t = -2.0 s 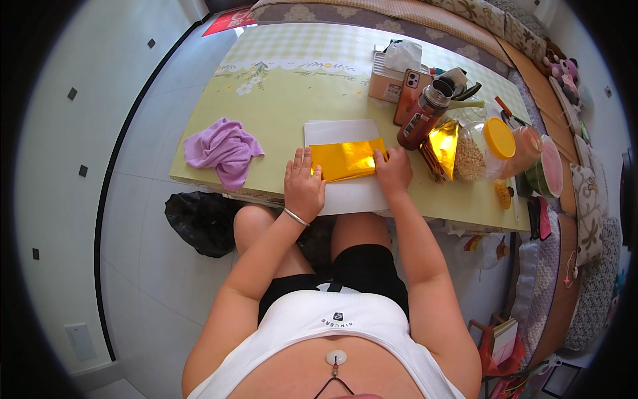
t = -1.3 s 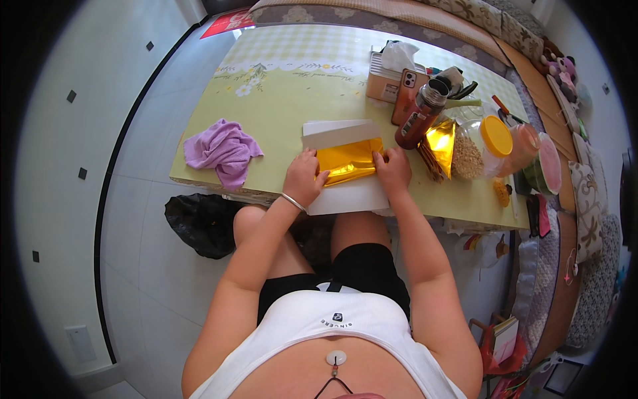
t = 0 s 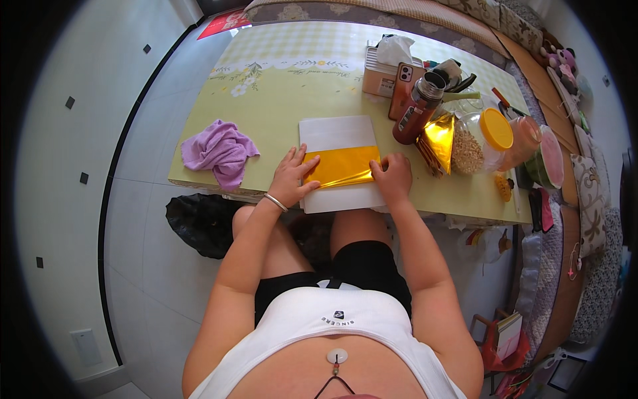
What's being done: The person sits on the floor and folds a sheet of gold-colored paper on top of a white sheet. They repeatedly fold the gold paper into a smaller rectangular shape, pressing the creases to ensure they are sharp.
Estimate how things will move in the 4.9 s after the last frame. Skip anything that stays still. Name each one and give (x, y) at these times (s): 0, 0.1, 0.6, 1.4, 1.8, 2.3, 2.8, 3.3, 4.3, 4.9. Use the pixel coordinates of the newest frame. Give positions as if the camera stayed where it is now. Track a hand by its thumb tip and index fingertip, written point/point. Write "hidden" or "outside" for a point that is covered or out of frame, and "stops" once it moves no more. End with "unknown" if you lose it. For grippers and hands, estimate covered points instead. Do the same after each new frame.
gold foil paper sheet: (342, 167) (341, 167) (337, 168) (341, 166) (334, 163) (336, 162) (343, 172) (340, 166) (342, 179) (342, 182)
left hand: (316, 184)/(317, 157) (317, 184)/(318, 157) (311, 186)/(311, 158) (314, 185)/(317, 159) (324, 181)/(324, 177) (330, 181)/(330, 175) (314, 167)/(315, 157) (303, 161)/(305, 157) (309, 175)/(299, 176) (309, 178)/(300, 177)
right hand: (373, 163)/(383, 163) (373, 158)/(382, 149) (352, 182)/(364, 152) (371, 185)/(367, 172) (352, 197)/(355, 195) (357, 185)/(366, 170) (371, 168)/(371, 167) (370, 160)/(367, 162) (372, 175)/(377, 182) (371, 185)/(380, 189)

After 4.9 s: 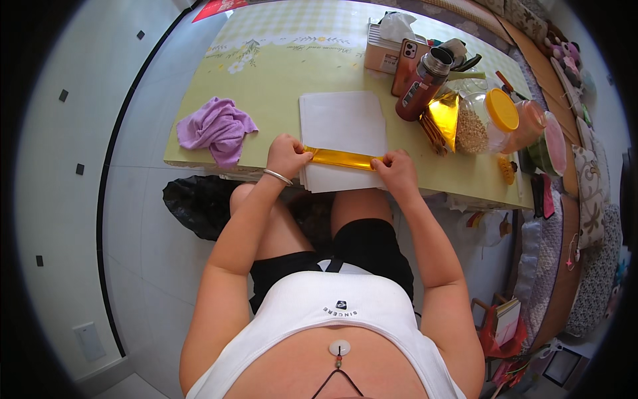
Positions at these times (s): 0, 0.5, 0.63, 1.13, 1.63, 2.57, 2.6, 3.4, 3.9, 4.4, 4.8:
gold foil paper sheet: (343, 159) (340, 158) (338, 158) (339, 159) (340, 154) (344, 149) (344, 148) (345, 141) stops
left hand: (309, 155)/(300, 153) (309, 154)/(301, 149) (315, 153)/(313, 136) (316, 177)/(309, 145) (339, 162)/(343, 155) (332, 171)/(333, 165) (331, 167)/(331, 163) (355, 181)/(347, 145) (357, 177)/(342, 138) (356, 181)/(351, 140) (326, 178)/(321, 139)
right hand: (373, 162)/(383, 166) (342, 180)/(342, 154) (336, 187)/(338, 158) (372, 175)/(371, 159) (366, 179)/(362, 161) (357, 167)/(360, 163) (358, 163)/(362, 159) (365, 130)/(374, 128) (367, 126)/(374, 127) (355, 141)/(366, 120) (374, 161)/(376, 136)

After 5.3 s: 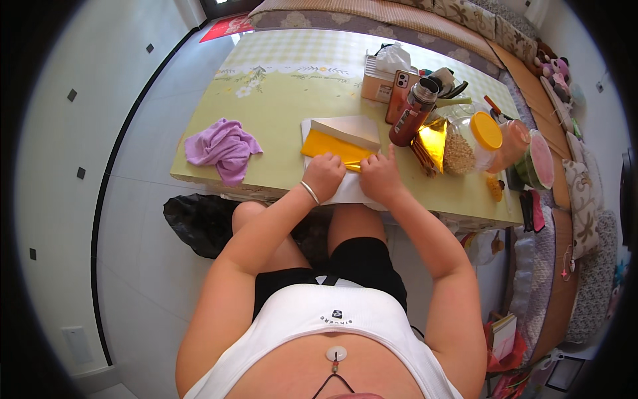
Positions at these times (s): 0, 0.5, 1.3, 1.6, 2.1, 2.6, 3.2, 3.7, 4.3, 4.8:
gold foil paper sheet: (339, 147) (338, 145) (342, 146) (341, 144) (339, 143) (337, 162) (340, 163) (340, 164) (340, 163) (345, 159)
left hand: (338, 173)/(336, 169) (346, 171)/(342, 170) (345, 164)/(339, 167) (343, 163)/(337, 167) (342, 164)/(336, 168) (319, 185)/(323, 170) (318, 177)/(316, 173) (319, 171)/(311, 169) (310, 167)/(300, 155) (320, 168)/(325, 153)
right hand: (367, 172)/(366, 164) (361, 172)/(360, 168) (360, 167)/(369, 149) (340, 194)/(350, 159) (337, 194)/(350, 159) (359, 189)/(352, 178) (338, 184)/(345, 181) (339, 179)/(342, 172) (339, 180)/(333, 165) (339, 179)/(332, 164)

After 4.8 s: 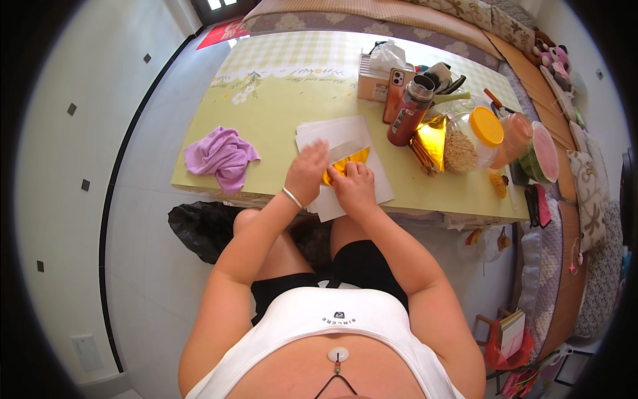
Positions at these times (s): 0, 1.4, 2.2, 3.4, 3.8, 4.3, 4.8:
gold foil paper sheet: (343, 162) (347, 171) (340, 169) (338, 161) (390, 154) (431, 142) (433, 141)
gold foil paper sheet: hidden hidden hidden (351, 201) (335, 163) (337, 176) (335, 176)
left hand: (318, 172)/(322, 157) (338, 180)/(339, 164) (315, 185)/(316, 175) (311, 170)/(310, 165) (362, 176)/(360, 169) (426, 165)/(426, 167) (429, 171)/(422, 174)
right hand: (338, 183)/(331, 168) (353, 172)/(348, 156) (369, 179)/(362, 164) (367, 161)/(364, 161) (365, 171)/(363, 166) (357, 171)/(358, 164) (359, 170)/(359, 163)

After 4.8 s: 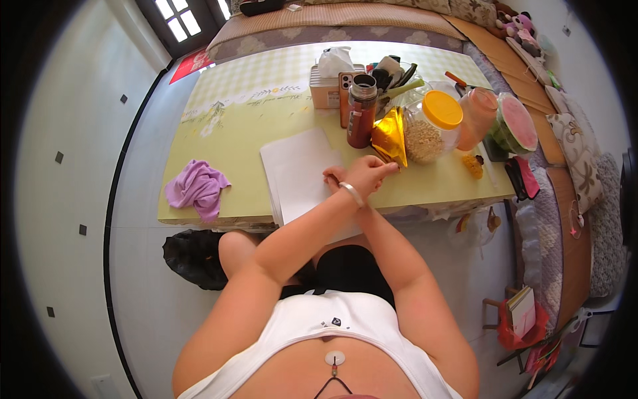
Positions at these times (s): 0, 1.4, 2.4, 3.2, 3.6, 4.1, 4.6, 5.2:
left hand: (391, 167)/(385, 172) (280, 190)/(274, 197) (300, 229)/(292, 192) (278, 186)/(277, 187) (278, 192)/(277, 197) (279, 196)/(274, 199) (280, 198)/(274, 201) (288, 221)/(282, 198)
right hand: (326, 179)/(325, 173) (338, 176)/(348, 180) (317, 219)/(321, 183) (335, 166)/(334, 166) (336, 179)/(339, 184) (339, 191)/(347, 194) (328, 199)/(327, 180) (339, 211)/(336, 194)

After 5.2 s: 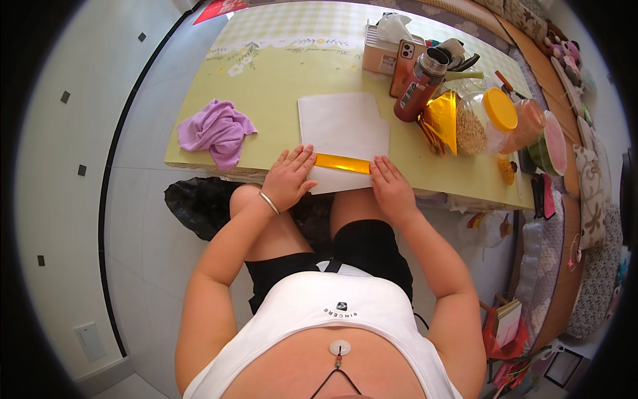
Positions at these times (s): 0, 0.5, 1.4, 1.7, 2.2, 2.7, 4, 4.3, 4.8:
gold foil paper sheet: (342, 163) (341, 157) (342, 152) (342, 150) (343, 146) (342, 142) (338, 137) stops
left hand: (316, 181)/(314, 156) (342, 162)/(345, 160) (325, 172)/(324, 168) (313, 152)/(306, 154) (351, 181)/(343, 146) (351, 189)/(346, 149) (355, 160)/(348, 160) (352, 155)/(343, 158) (349, 152)/(342, 156)
right hand: (372, 182)/(373, 163) (372, 176)/(367, 160) (360, 170)/(365, 166) (364, 139)/(374, 139) (362, 134)/(372, 134) (346, 155)/(353, 127) (368, 155)/(370, 152) (363, 145)/(370, 141) (351, 181)/(355, 146)

